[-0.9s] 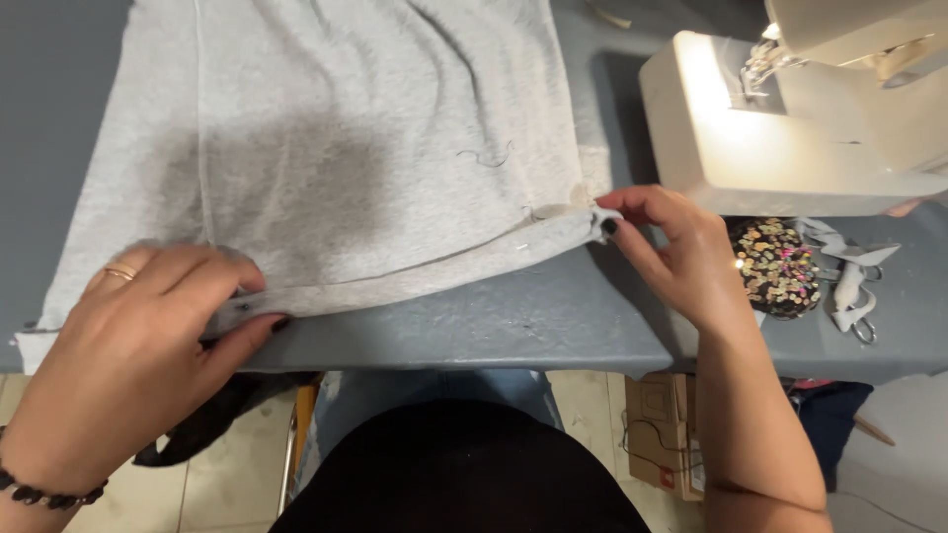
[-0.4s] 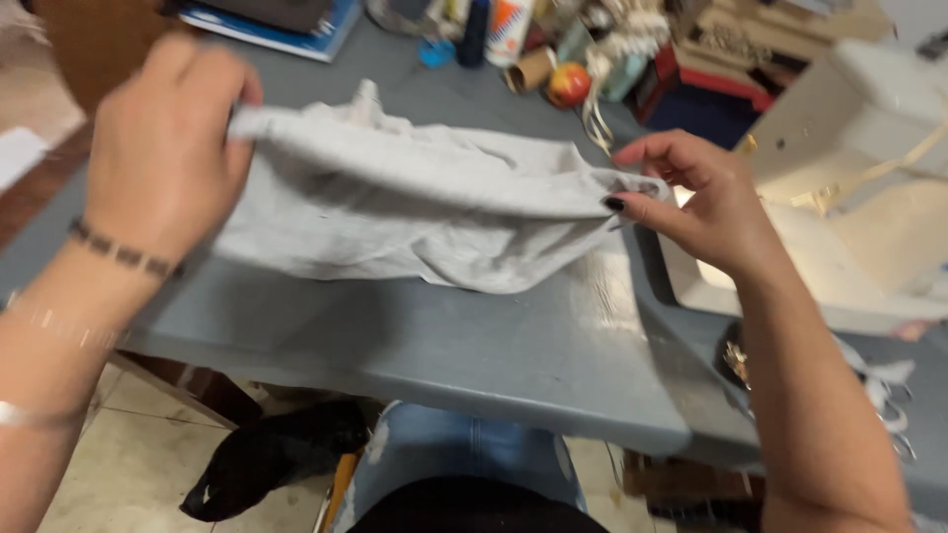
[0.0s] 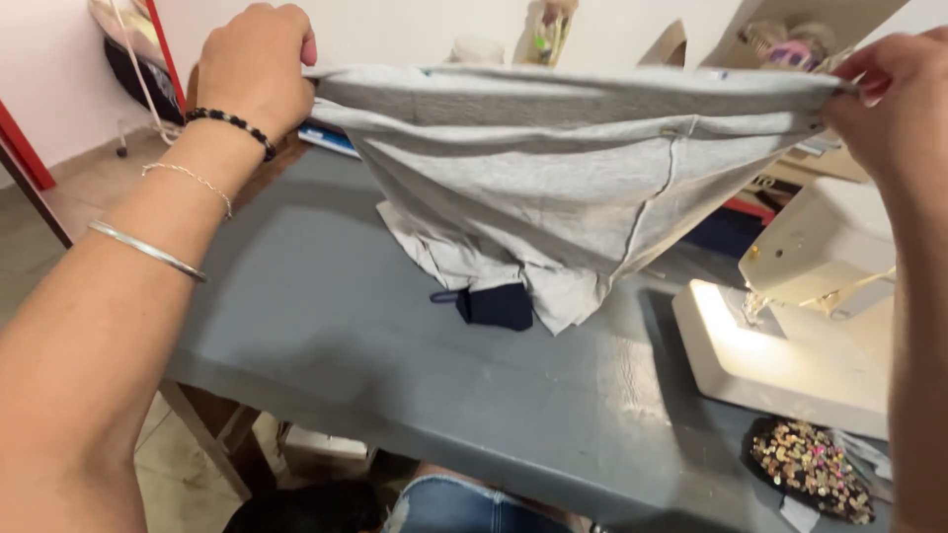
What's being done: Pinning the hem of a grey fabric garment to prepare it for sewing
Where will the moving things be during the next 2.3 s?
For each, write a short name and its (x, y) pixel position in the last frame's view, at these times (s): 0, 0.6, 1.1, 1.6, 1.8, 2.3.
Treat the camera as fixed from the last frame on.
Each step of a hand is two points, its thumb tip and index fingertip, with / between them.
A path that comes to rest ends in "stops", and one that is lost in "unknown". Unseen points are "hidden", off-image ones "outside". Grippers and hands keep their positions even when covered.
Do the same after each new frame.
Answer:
light grey fabric garment: (533, 185) (532, 147) (543, 148) (502, 171) (454, 248) (472, 241)
left hand: (283, 81)/(304, 65) (287, 6)/outside outside (279, 214)/(306, 174) (308, 323)/(342, 299) (379, 308)/(390, 326)
right hand: (842, 102)/(835, 74) (882, 66)/(860, 46) (928, 18)/(889, 27) (758, 76)/(749, 72) (625, 211)/(608, 208) (658, 192)/(637, 185)

